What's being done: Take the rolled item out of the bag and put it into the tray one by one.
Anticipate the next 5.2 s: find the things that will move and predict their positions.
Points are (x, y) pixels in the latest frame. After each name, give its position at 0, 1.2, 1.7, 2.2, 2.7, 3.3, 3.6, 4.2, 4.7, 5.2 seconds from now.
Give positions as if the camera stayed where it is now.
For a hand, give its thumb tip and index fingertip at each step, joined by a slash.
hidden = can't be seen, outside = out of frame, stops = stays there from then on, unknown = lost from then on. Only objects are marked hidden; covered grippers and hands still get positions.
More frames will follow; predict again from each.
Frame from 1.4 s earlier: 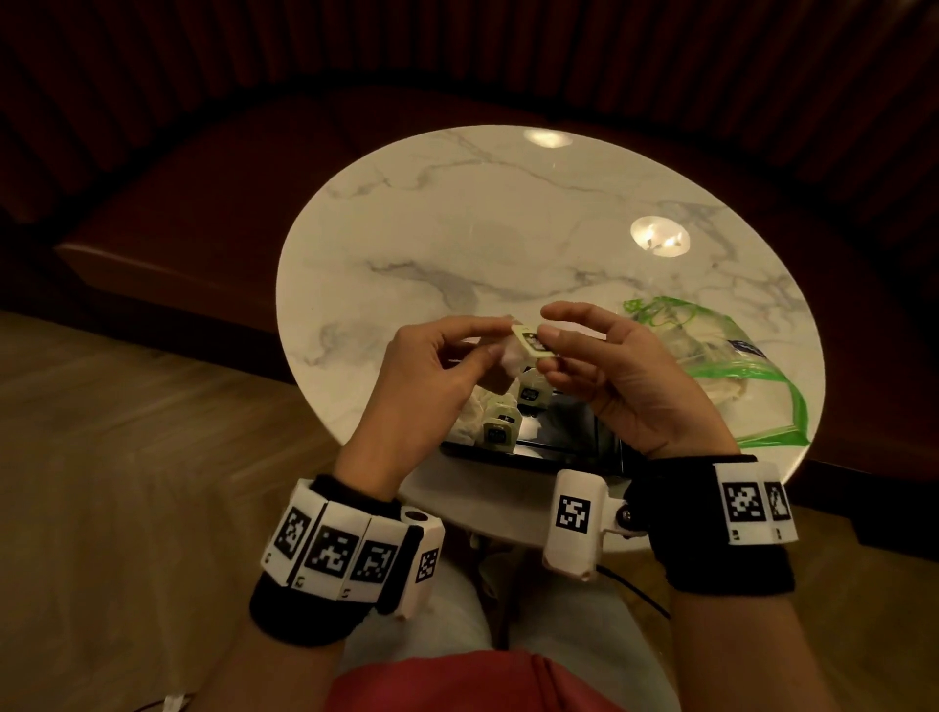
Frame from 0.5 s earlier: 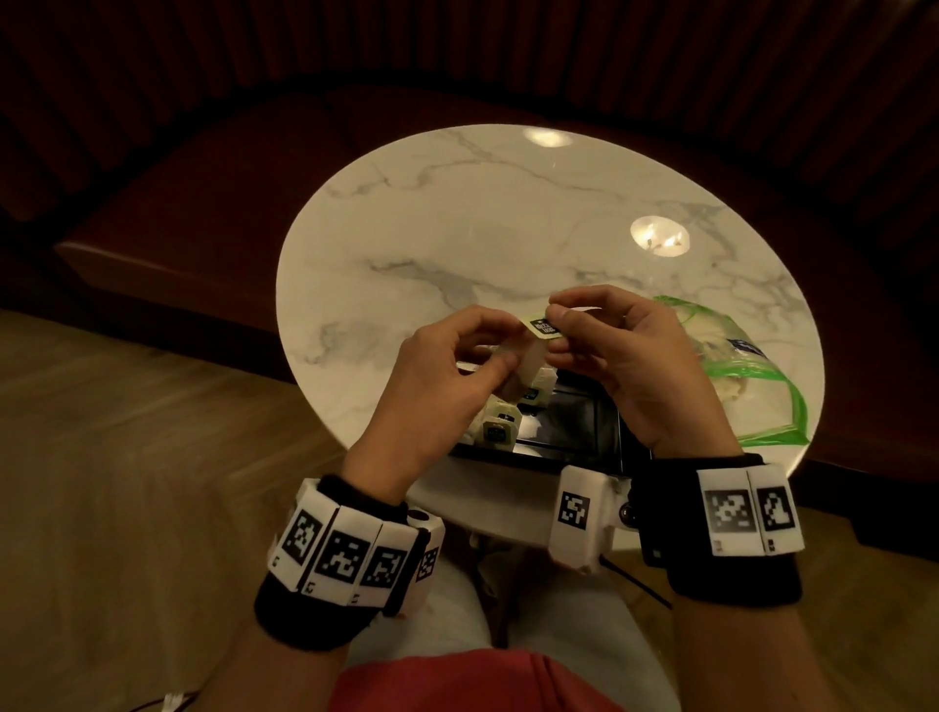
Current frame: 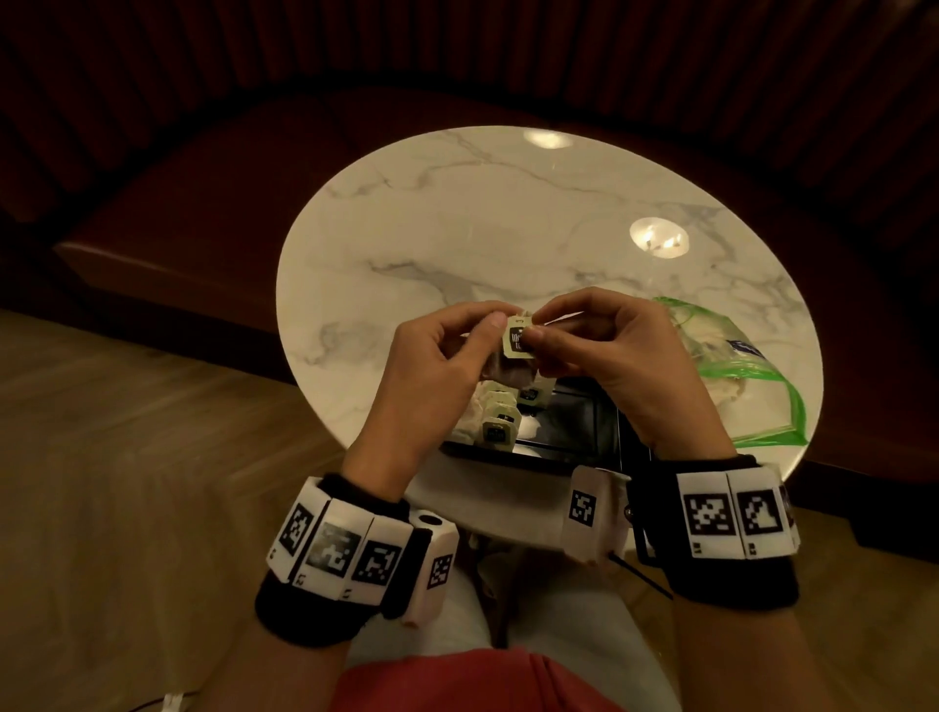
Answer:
tea bag with green tag: (514, 352) (519, 357) (522, 351) (510, 358) (521, 350) (515, 347) (512, 347) (514, 346) (529, 335) (547, 370)
left hand: (499, 320)/(523, 310) (514, 336)/(501, 317) (498, 322)/(505, 307) (481, 307)/(485, 303) (499, 316)/(504, 314) (504, 307)/(494, 318) (501, 306)/(495, 318) (511, 312)/(495, 309) (523, 340)/(530, 321) (472, 363)/(468, 340)
right hand: (530, 334)/(533, 319) (539, 325)/(526, 318) (544, 319)/(532, 313) (529, 341)/(514, 337) (543, 326)/(527, 320) (539, 317)/(520, 315) (540, 315)/(517, 312) (532, 324)/(518, 304) (541, 314)/(539, 306) (560, 352)/(557, 349)

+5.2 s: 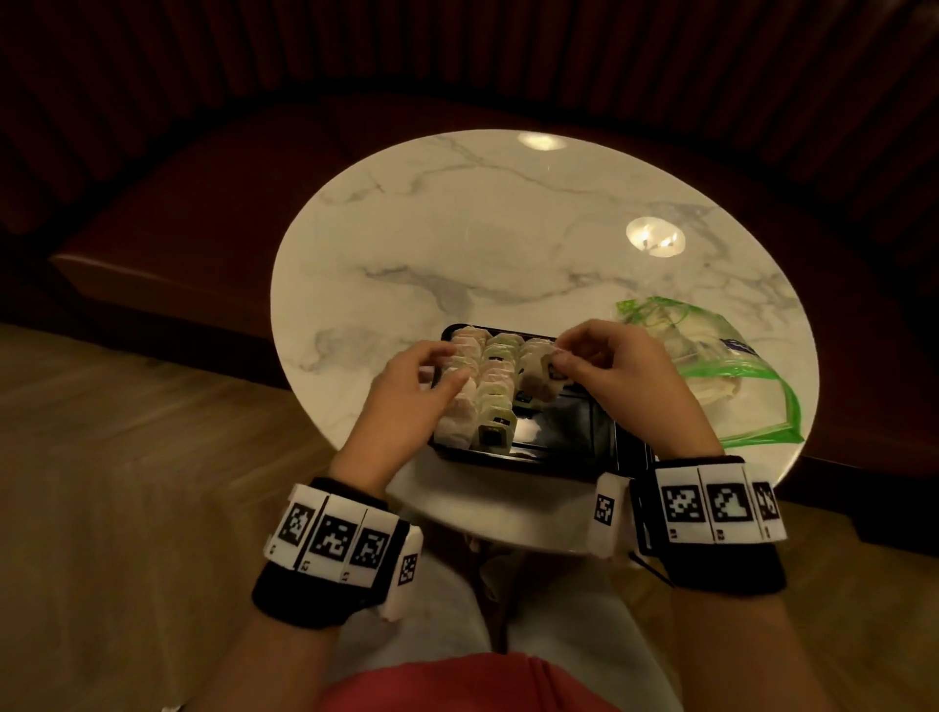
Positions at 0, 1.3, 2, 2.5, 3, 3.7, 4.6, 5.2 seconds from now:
tea bag with green tag: (541, 371) (529, 395) stops
clear zip bag with green trim: (712, 368) (712, 368) (711, 370) (721, 369) (715, 363) (698, 361) (731, 368) (731, 368)
bunch of white tea bags: hidden hidden hidden hidden hidden (688, 389) (707, 403) (550, 339)
left hand: (467, 366)/(462, 343) (441, 401)/(438, 365) (675, 415)/(684, 394) (682, 410)/(692, 379) (682, 422)/(700, 384) (680, 419)/(688, 382) (704, 457)/(713, 310) (571, 373)/(578, 334)
right hand: (554, 354)/(551, 351) (537, 402)/(518, 400) (730, 414)/(728, 388) (721, 390)/(714, 386) (679, 386)/(689, 380) (669, 385)/(688, 387) (689, 401)/(689, 395) (613, 279)/(563, 362)

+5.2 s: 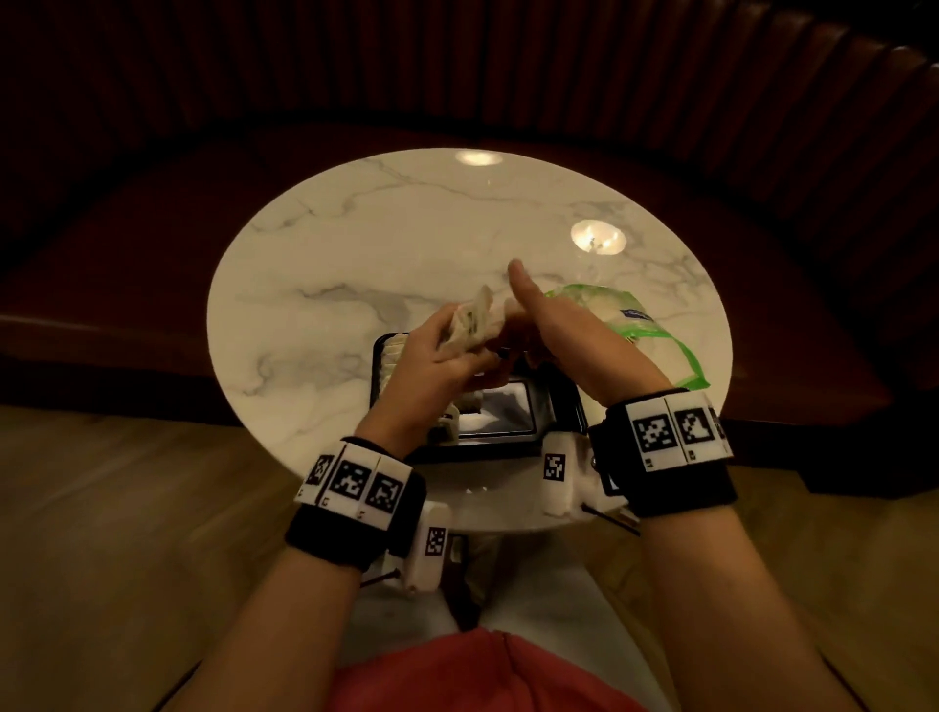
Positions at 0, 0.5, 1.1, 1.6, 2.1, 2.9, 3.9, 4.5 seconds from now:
bunch of white tea bags: (469, 329) (427, 343) (424, 343) (400, 325) (417, 330) (409, 330) (410, 327) (383, 347)
white tea bag: hidden (460, 326) (479, 312) (467, 285) (430, 290) (452, 292) (456, 307) (468, 382)
left hand: (492, 357)/(494, 321) (450, 341)/(465, 341) (446, 342)/(460, 335) (424, 317)/(434, 320) (447, 304)/(446, 294) (440, 294)/(438, 292) (442, 299)/(440, 298) (390, 322)/(397, 325)
right hand: (508, 265)/(481, 347) (514, 286)/(491, 305) (496, 327)/(485, 325) (489, 297)/(474, 293) (474, 301)/(472, 279) (473, 314)/(480, 280) (476, 312)/(471, 301) (481, 382)/(478, 385)

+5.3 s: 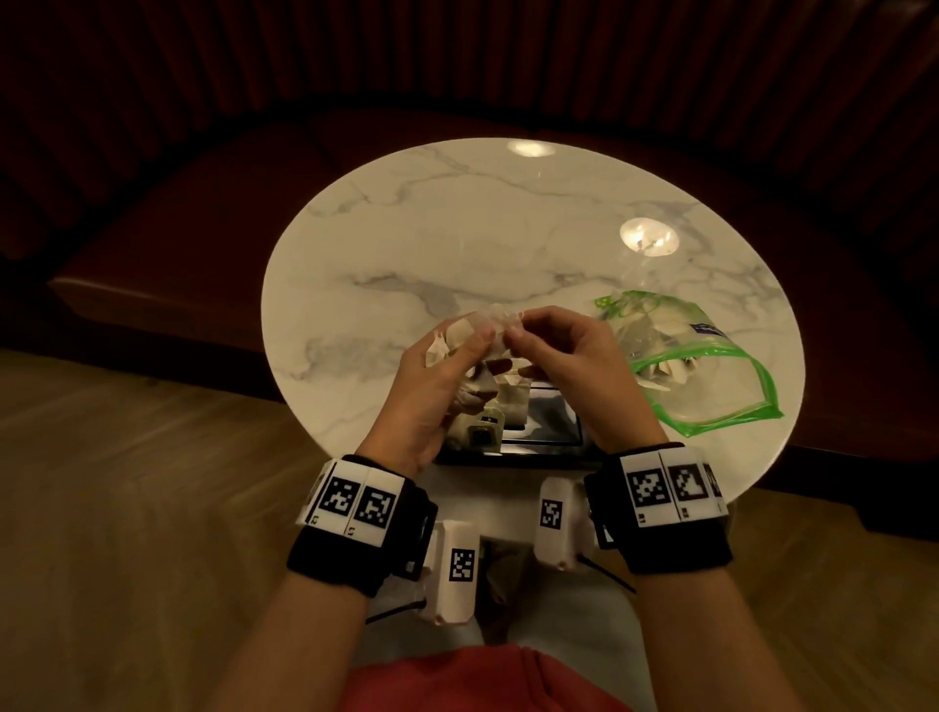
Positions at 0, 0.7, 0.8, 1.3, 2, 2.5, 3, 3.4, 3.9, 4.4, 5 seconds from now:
bunch of white tea bags: (458, 357) (460, 361) (460, 359) (461, 351) (462, 361) (433, 369) (434, 364) (443, 367) (429, 357) (424, 347) (425, 338)
white tea bag: (496, 333) (512, 302) (514, 306) (514, 299) (525, 324) (518, 404) (512, 413) stops
tea bag with green tag: hidden hidden hidden hidden hidden (455, 366) (463, 353) (472, 346) (489, 318) (473, 330) (484, 328)
left hand: (490, 329)/(493, 318) (500, 333)/(495, 328) (501, 327)/(492, 314) (504, 322)/(498, 318) (503, 339)/(503, 331) (458, 339)/(461, 334) (462, 329)/(461, 330) (439, 305)/(474, 332) (460, 319)/(474, 336) (471, 328)/(477, 323) (476, 324)/(481, 317)
right hand: (511, 331)/(504, 327) (528, 334)/(539, 287) (534, 335)/(537, 287) (533, 334)/(528, 313) (534, 341)/(530, 328) (527, 415)/(526, 407) (487, 341)/(479, 374) (475, 360)/(479, 368) (496, 335)/(496, 344) (492, 329)/(492, 320) (498, 327)/(498, 308)

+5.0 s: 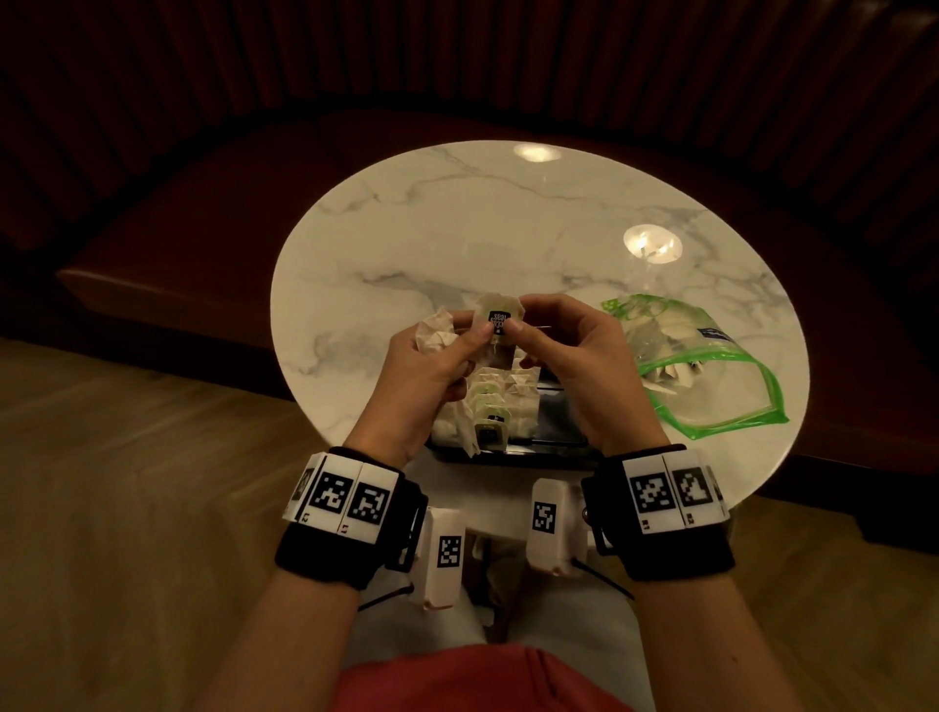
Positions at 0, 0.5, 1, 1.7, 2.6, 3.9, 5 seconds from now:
bunch of white tea bags: (437, 335) (440, 336) (437, 336) (416, 318) (452, 334) (444, 357) (443, 333)
tea bag with green tag: (497, 326) (499, 319) (507, 316) (483, 319) (515, 311) (524, 424) (524, 424)
white tea bag: hidden hidden hidden hidden hidden (488, 380) (519, 346)
left hand: (488, 323)/(492, 316) (486, 331)/(487, 324) (487, 331)/(488, 317) (466, 298)/(468, 295) (503, 332)/(503, 319) (477, 367)/(485, 369) (490, 336)/(490, 329)
right hand: (510, 326)/(510, 307) (510, 325)/(514, 300) (513, 338)/(520, 301) (516, 328)/(511, 308) (530, 321)/(524, 307) (508, 361)/(500, 357) (530, 364)/(525, 363)

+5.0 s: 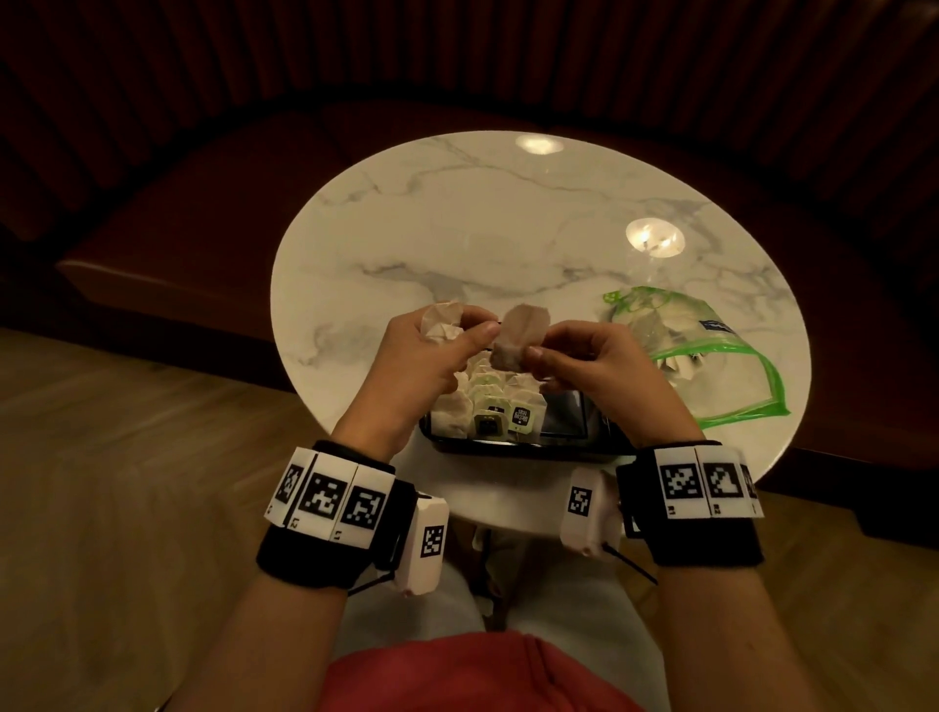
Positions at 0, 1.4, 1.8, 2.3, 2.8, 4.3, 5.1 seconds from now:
bunch of white tea bags: (443, 323) (457, 358) (458, 349) (450, 345) (405, 372) (412, 371) (495, 347)
white tea bag: (519, 336) (524, 416) (524, 416) (524, 416) (524, 416) hidden hidden
white tea bag: hidden (470, 366) (514, 336) (519, 331) (536, 418) (529, 414) (532, 428)
left hand: (490, 326)/(490, 319) (442, 296)/(510, 342) (503, 355)/(507, 357) (487, 335)/(492, 335) (431, 366)/(421, 361) (442, 360)/(425, 362) (487, 338)/(505, 351)
right hand: (531, 354)/(525, 354) (482, 346)/(484, 356) (531, 314)/(526, 315) (515, 352)/(521, 314) (536, 439)/(544, 409) (523, 428)/(536, 399) (505, 334)/(503, 340)

